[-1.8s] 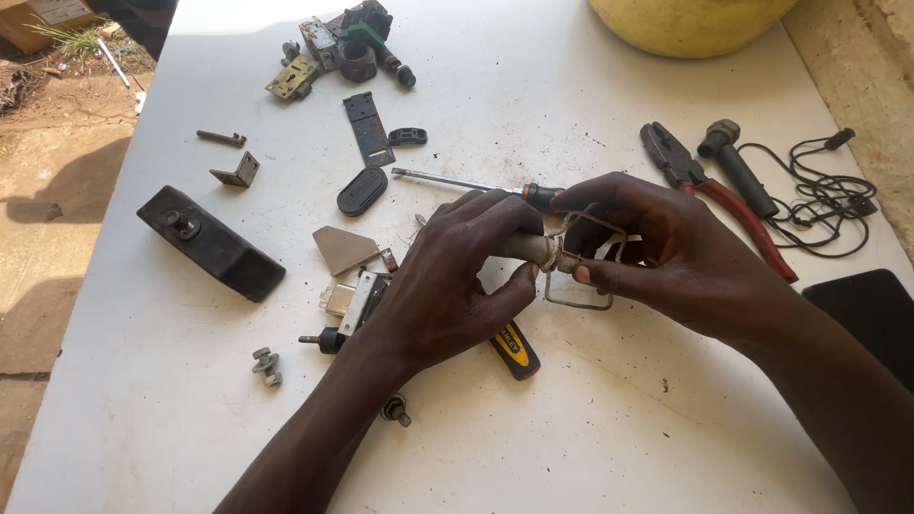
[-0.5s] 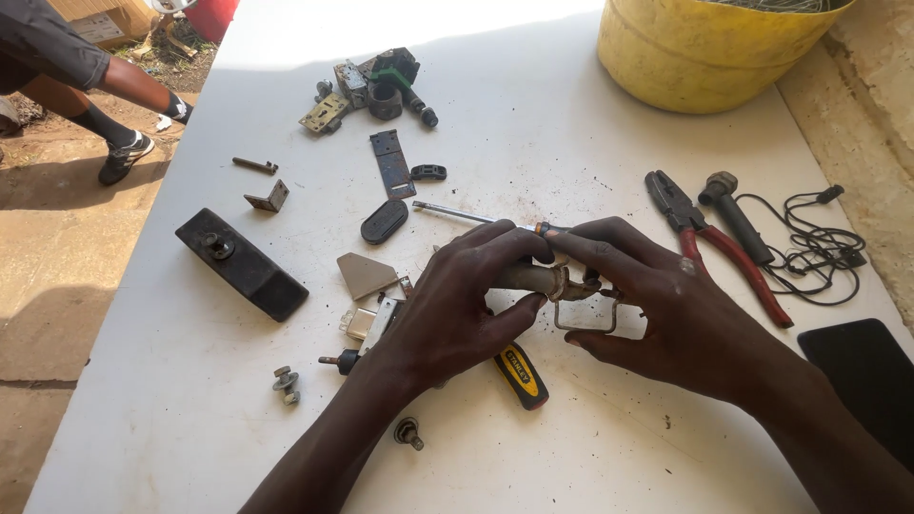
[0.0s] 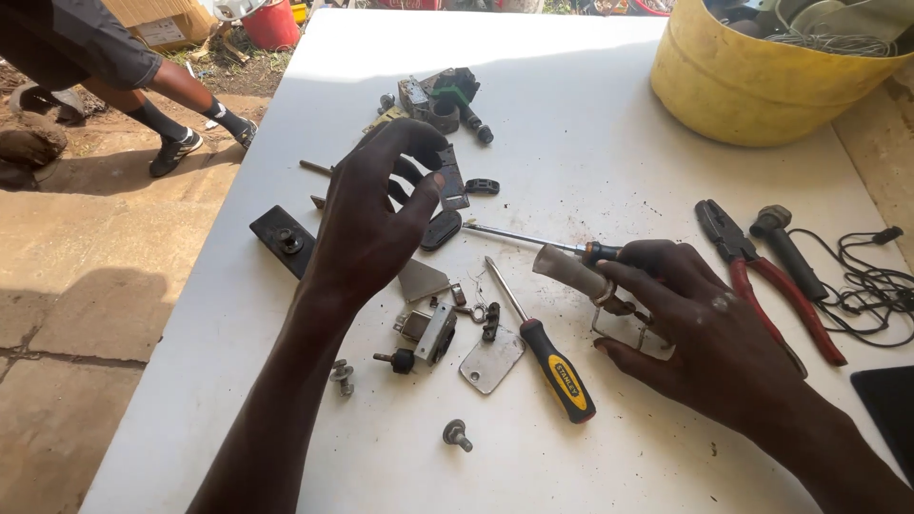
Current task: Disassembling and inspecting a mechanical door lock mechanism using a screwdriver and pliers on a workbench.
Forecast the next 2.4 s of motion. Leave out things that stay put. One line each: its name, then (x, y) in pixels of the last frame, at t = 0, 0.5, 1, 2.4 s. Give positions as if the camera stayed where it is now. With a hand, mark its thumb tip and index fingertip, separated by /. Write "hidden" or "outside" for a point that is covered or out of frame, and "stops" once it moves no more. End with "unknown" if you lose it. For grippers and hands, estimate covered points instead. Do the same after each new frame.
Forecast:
dark flat metal plate: (451, 178) (451, 178) (451, 178) (633, 255)
small black plastic clip: (483, 187) (483, 187) (495, 151) hidden
black oval cap: (441, 230) (453, 237) (456, 245) (456, 245)
left hand: (433, 180)/(444, 158) (457, 244)/(462, 206) (439, 231)/(443, 208) (628, 268)/(623, 281)
right hand: (609, 347)/(595, 266) (510, 208)/(500, 175) (463, 120)/(463, 135) (652, 270)/(638, 279)

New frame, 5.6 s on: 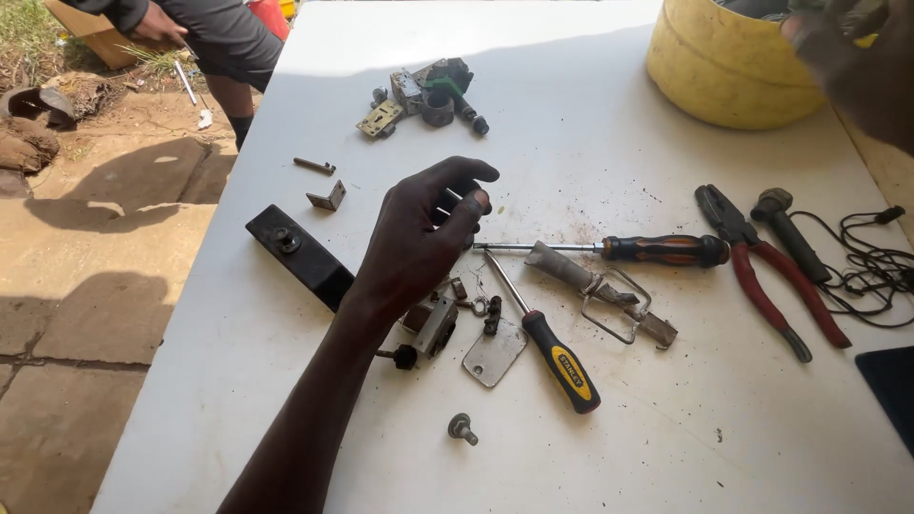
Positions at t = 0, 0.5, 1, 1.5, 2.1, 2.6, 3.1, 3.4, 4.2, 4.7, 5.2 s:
silver bolt with nut and washers: (339, 379) (339, 379) (339, 379) (339, 379) (339, 379) (337, 357) (545, 306) (671, 275) (665, 346) (662, 394) (775, 327)
black rubber knob with stud: (403, 356) (403, 356) (403, 356) (403, 356) (403, 356) (403, 356) (403, 356) (403, 356) (395, 372) (473, 313) (486, 268)
short bolt with round washer: (461, 428) (461, 428) (461, 428) (461, 428) (461, 428) (461, 428) (461, 428) (461, 428) (462, 432) (598, 421) (617, 442)
small black metal link: (493, 316) (495, 277) hidden hidden hidden hidden hidden hidden hidden hidden hidden
small metal bracket: (458, 288) (458, 288) (458, 288) (452, 290) (462, 269) hidden hidden hidden hidden hidden hidden
left hand: (481, 197)/(500, 187) (410, 251)/(430, 241) (414, 244)/(437, 221) (413, 238)/(443, 221) (370, 278)/(400, 255) (350, 376)/(349, 343) (609, 300)/(645, 233) (499, 240)/(506, 214) (386, 391)/(413, 348) (471, 271)/(495, 315) (619, 448)/(594, 456)
right hand: (800, 14)/(819, 23) (495, 281)/(492, 286) (473, 298)/(445, 272) (470, 303)/(464, 277) (467, 281)/(482, 286) (542, 288)/(572, 331) (598, 264)/(611, 304) (648, 229)/(657, 276) (476, 427)/(489, 442) (603, 396)/(587, 390) (739, 279)/(708, 305)

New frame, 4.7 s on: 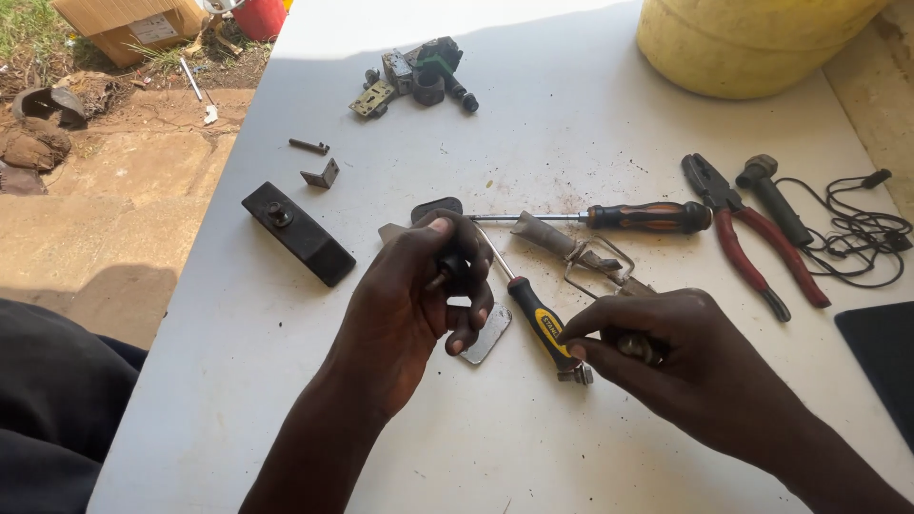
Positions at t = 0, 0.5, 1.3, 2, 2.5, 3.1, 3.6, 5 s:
silver bolt with nut and washers: (637, 347) (748, 282) hidden hidden hidden hidden hidden hidden
black rubber knob with stud: (451, 267) (467, 230) (485, 189) (488, 196) hidden hidden hidden hidden
short bolt with round washer: (576, 374) (599, 398) hidden hidden (553, 177) (606, 187) (603, 195) (611, 205)
left hand: (447, 226)/(472, 269) (600, 404)/(575, 412) (534, 178)/(518, 199) (531, 191)/(517, 208) (548, 167)/(552, 188) (597, 193)/(591, 203) (595, 188)/(575, 215) (606, 198)/(593, 231)
right hand: (580, 350)/(566, 346) (714, 236)/(684, 264) outside outside outside/(714, 1) (609, 196)/(608, 199) (607, 205)/(609, 202) (625, 203)/(629, 228)

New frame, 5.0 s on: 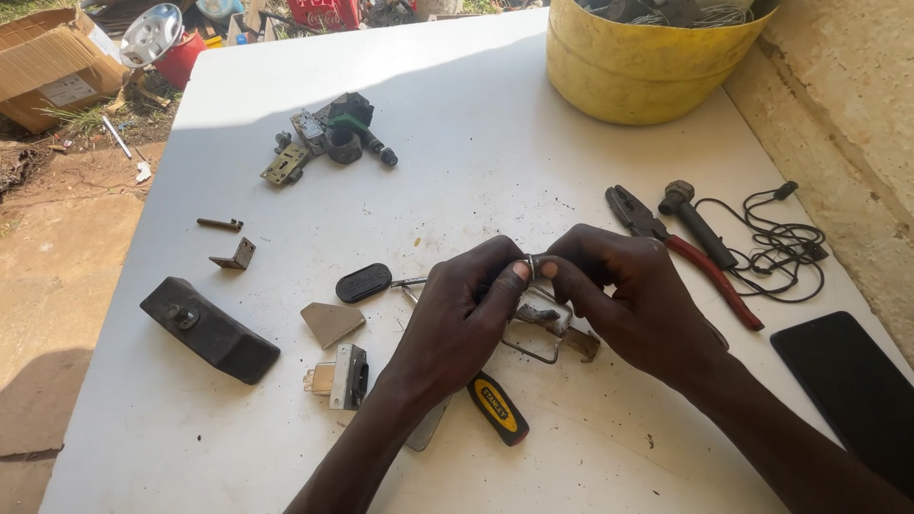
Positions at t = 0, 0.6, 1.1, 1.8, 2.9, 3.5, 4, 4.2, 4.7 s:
left hand: (523, 263)/(516, 299) (518, 262)/(514, 298) (513, 264)/(492, 300) (512, 265)/(496, 302) (503, 259)/(491, 300) (505, 259)/(522, 283) (508, 259)/(523, 282) (508, 259)/(527, 284) (512, 258)/(494, 300)
right hand: (542, 266)/(552, 289) (546, 256)/(540, 280) (536, 281)/(533, 273) (535, 267)/(538, 285) (543, 280)/(540, 256) (528, 273)/(518, 260) (530, 280)/(529, 235) (530, 275)/(524, 249) (544, 250)/(536, 262)

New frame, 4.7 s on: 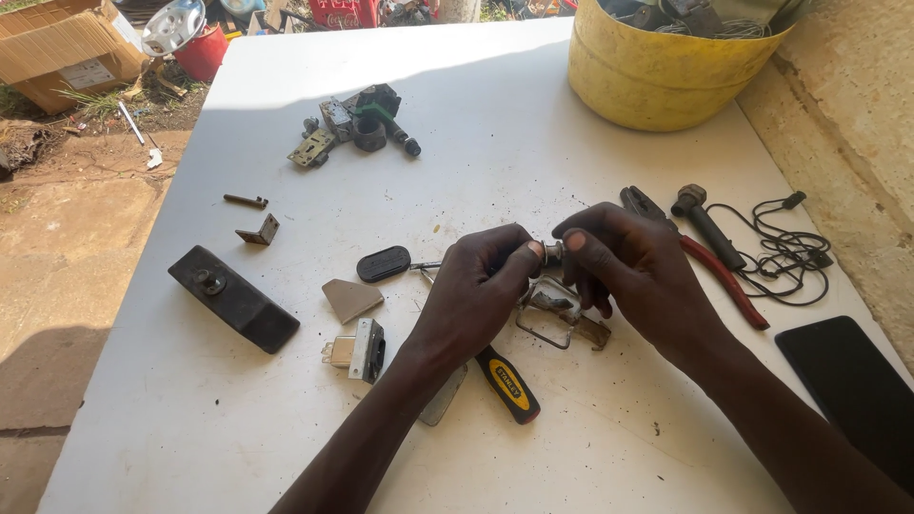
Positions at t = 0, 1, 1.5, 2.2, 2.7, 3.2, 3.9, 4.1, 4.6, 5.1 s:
short bolt with round washer: (551, 253) (546, 253) (548, 252) (547, 248) (546, 255) (552, 250) (536, 248) (545, 248) (558, 233) (564, 232)
left hand: (536, 245)/(517, 283) (561, 263)/(553, 251) (529, 231)/(550, 257) (527, 229)/(546, 247) (533, 231)/(550, 248) (533, 233)/(550, 253) (521, 227)/(540, 248) (533, 230)/(540, 259) (466, 190)/(532, 219) (497, 232)/(527, 208)
right hand: (569, 237)/(558, 250) (564, 252)/(546, 267) (568, 243)/(563, 231) (552, 270)/(563, 216) (563, 250)/(540, 258) (550, 264)/(549, 230) (552, 260)/(552, 238) (562, 257)/(555, 240) (571, 237)/(572, 253) (579, 234)/(579, 246)

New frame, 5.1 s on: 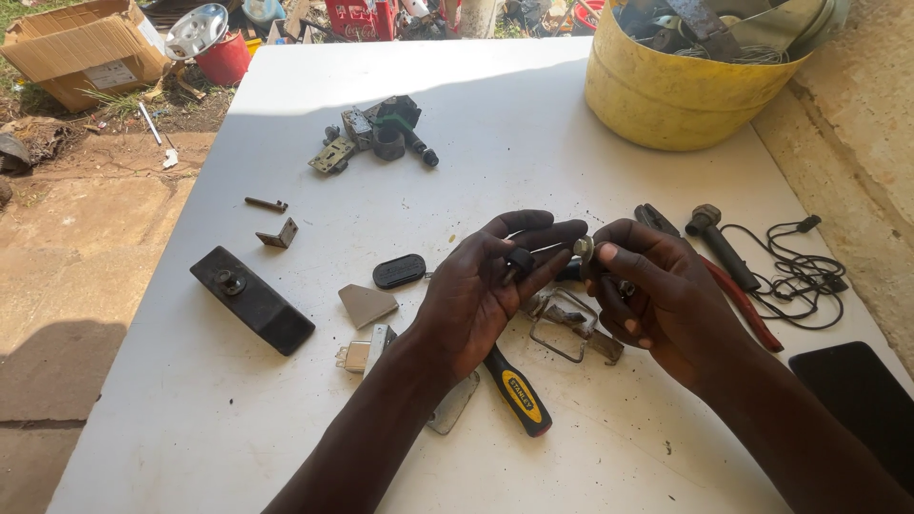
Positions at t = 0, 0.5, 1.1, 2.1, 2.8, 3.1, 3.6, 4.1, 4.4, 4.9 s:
black rubber knob with stud: (518, 261) (511, 278) (546, 277) (575, 264) (572, 271) (515, 268) (511, 270) (507, 272) (523, 279) hidden
short bolt with round washer: (584, 250) (584, 265) (607, 296) (623, 279) (618, 279) (615, 259) (579, 272) (573, 258) (581, 262) (500, 207)
left hand: (519, 248)/(548, 225) (512, 274)/(552, 221) (540, 237)/(566, 205) (558, 274)/(550, 272) (564, 261)/(582, 255) (561, 241)/(551, 280) (588, 284)/(600, 251) (568, 261)/(566, 254) (595, 266)/(601, 253) (500, 208)/(506, 219)
right hand: (599, 253)/(599, 265) (599, 273)/(599, 263) (545, 297)/(540, 271) (574, 286)/(582, 273) (561, 288)/(562, 257) (618, 268)/(592, 238) (596, 255)/(560, 256) (589, 262)/(571, 259) (599, 250)/(576, 262) (613, 267)/(607, 233)

